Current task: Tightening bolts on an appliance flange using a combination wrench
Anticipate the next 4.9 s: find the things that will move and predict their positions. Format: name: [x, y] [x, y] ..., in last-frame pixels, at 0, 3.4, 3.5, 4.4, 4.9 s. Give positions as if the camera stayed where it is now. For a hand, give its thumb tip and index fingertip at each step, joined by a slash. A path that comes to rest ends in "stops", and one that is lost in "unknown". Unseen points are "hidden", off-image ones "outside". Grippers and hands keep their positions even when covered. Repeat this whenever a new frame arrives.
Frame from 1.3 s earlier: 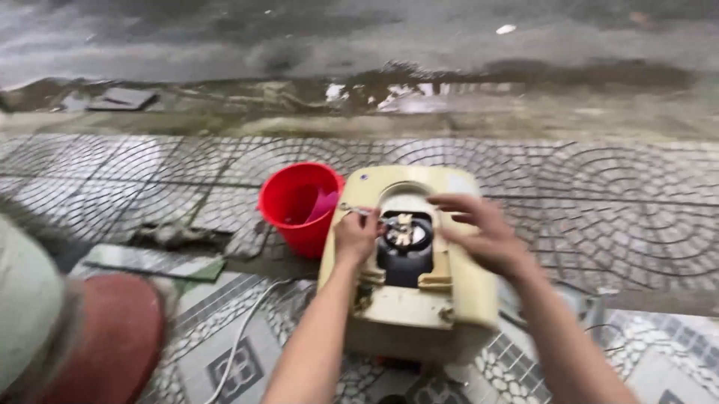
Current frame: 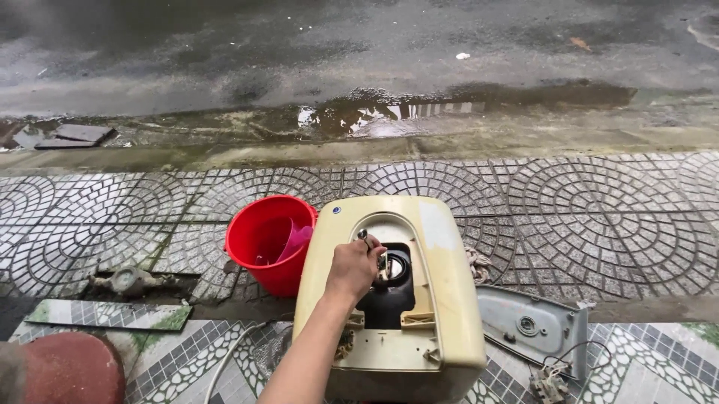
silver combination wrench: [370, 246] [331, 256] [334, 255] [354, 250] [353, 248]
left hand: [385, 247]/[381, 254] [339, 244]/[344, 253] [341, 260]/[343, 264] [365, 251]/[360, 255] [367, 253]/[366, 253]

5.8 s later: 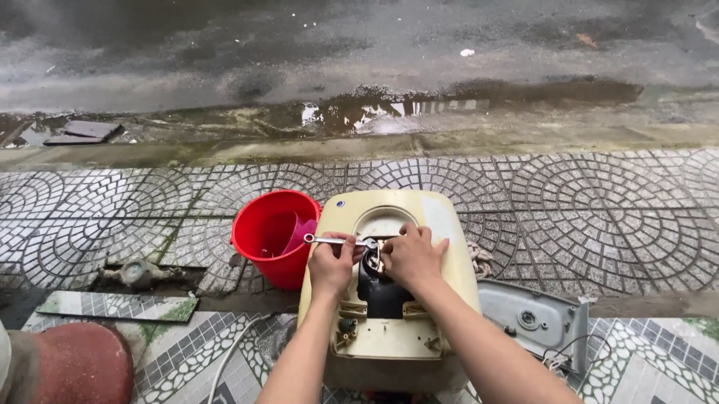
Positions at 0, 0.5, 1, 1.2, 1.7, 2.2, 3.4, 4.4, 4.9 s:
silver combination wrench: [340, 241] [352, 247] [370, 245] [365, 240] [329, 242] [348, 243] [367, 235] [342, 241] [350, 242]
left hand: [352, 236]/[354, 240] [367, 244]/[360, 249] [379, 243]/[373, 245] [376, 244]/[374, 245] [338, 234]/[341, 239] [362, 238]/[358, 246] [378, 238]/[376, 241] [355, 234]/[356, 240] [361, 240]/[359, 239]
right hand: [387, 255]/[386, 256] [384, 271]/[388, 248] [385, 271]/[387, 248] [385, 271]/[387, 247] [386, 257]/[381, 252] [380, 273]/[393, 245] [387, 271]/[390, 253] [386, 256]/[384, 257] [387, 264]/[388, 248]

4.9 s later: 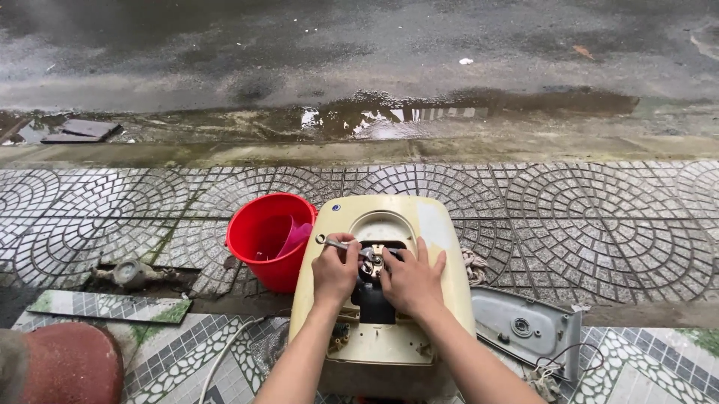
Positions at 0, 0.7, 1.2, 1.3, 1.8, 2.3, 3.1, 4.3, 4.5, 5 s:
silver combination wrench: [345, 247] [369, 251] [342, 250] [347, 252] [349, 253] [305, 245] [312, 243] [344, 249] [344, 249] [354, 252]
left hand: [356, 245]/[354, 244] [378, 255]/[371, 250] [359, 251]/[344, 248] [362, 252]/[346, 250] [361, 254]/[350, 252] [314, 234]/[304, 239] [320, 233]/[313, 237] [358, 249]/[352, 251] [359, 250]/[353, 251] [370, 255]/[361, 253]
right hand: [382, 269]/[383, 253] [385, 272]/[382, 260] [382, 266]/[382, 253] [381, 262]/[381, 249] [380, 261]/[379, 261] [381, 268]/[379, 259] [469, 232]/[471, 223] [378, 260]/[379, 259] [382, 261]/[380, 247] [379, 267]/[377, 252]

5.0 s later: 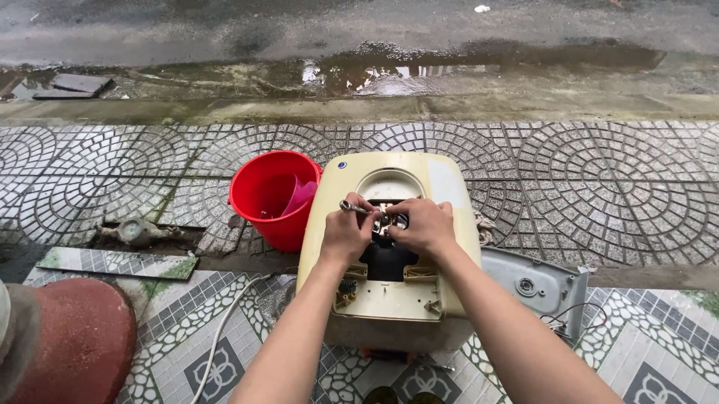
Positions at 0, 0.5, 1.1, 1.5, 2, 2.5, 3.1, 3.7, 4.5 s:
silver combination wrench: [361, 210] [356, 200] [343, 201] [351, 206] [357, 207] [351, 201] [346, 201] [359, 210] [344, 201]
left hand: [378, 213]/[368, 211] [371, 206]/[368, 204] [358, 196]/[352, 200] [369, 207]/[360, 207] [376, 211]/[366, 208] [365, 207]/[366, 203] [363, 198]/[356, 201] [375, 210]/[368, 209] [361, 197]/[354, 201]

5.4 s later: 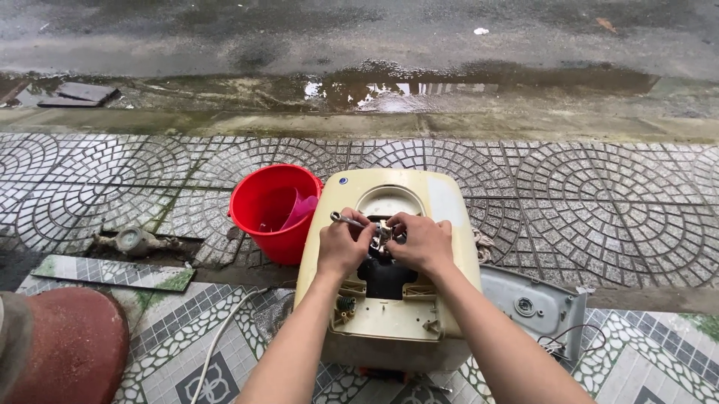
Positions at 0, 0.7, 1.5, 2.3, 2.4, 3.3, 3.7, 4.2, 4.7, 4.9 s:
silver combination wrench: [358, 224] [357, 220] [345, 219] [357, 223] [358, 223] [354, 223] [356, 223] stops
left hand: [373, 226]/[365, 225] [371, 225]/[367, 224] [361, 216]/[354, 219] [371, 226]/[362, 224] stops
right hand: [389, 241]/[387, 226] [389, 243]/[386, 229] [386, 234]/[387, 234] [390, 242]/[389, 226] [389, 242]/[389, 227] [395, 256]/[388, 232] [391, 259]/[390, 233] [391, 259]/[392, 234] [388, 259]/[390, 233] [385, 250]/[391, 229]

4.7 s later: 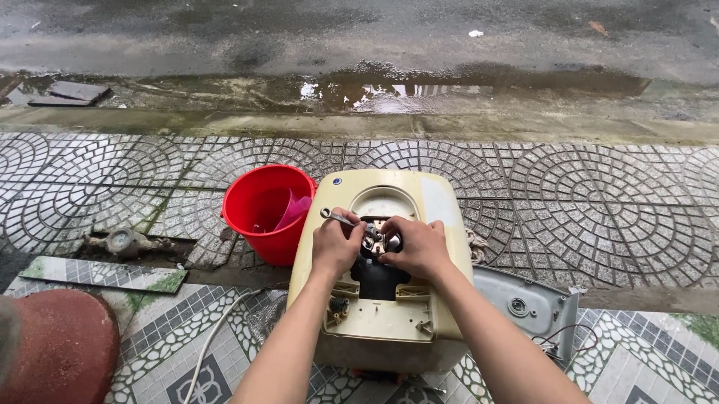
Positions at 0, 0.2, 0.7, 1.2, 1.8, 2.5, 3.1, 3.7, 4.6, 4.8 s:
silver combination wrench: [348, 222] [349, 218] [335, 218] [342, 220] [350, 221] [349, 215] [335, 216] stops
left hand: [360, 225]/[355, 224] [365, 224]/[360, 222] [349, 214]/[343, 215] [359, 221]/[352, 222] [364, 223]/[356, 223] [364, 222]/[360, 221] [353, 212]/[347, 215] stops
right hand: [382, 259]/[383, 233] [379, 251]/[384, 229] [377, 237]/[377, 233] [381, 230]/[382, 230] [386, 242]/[382, 225] [382, 242]/[382, 223] [379, 237]/[378, 232] [388, 259]/[374, 247] [373, 249]/[380, 244] [372, 248]/[381, 244]

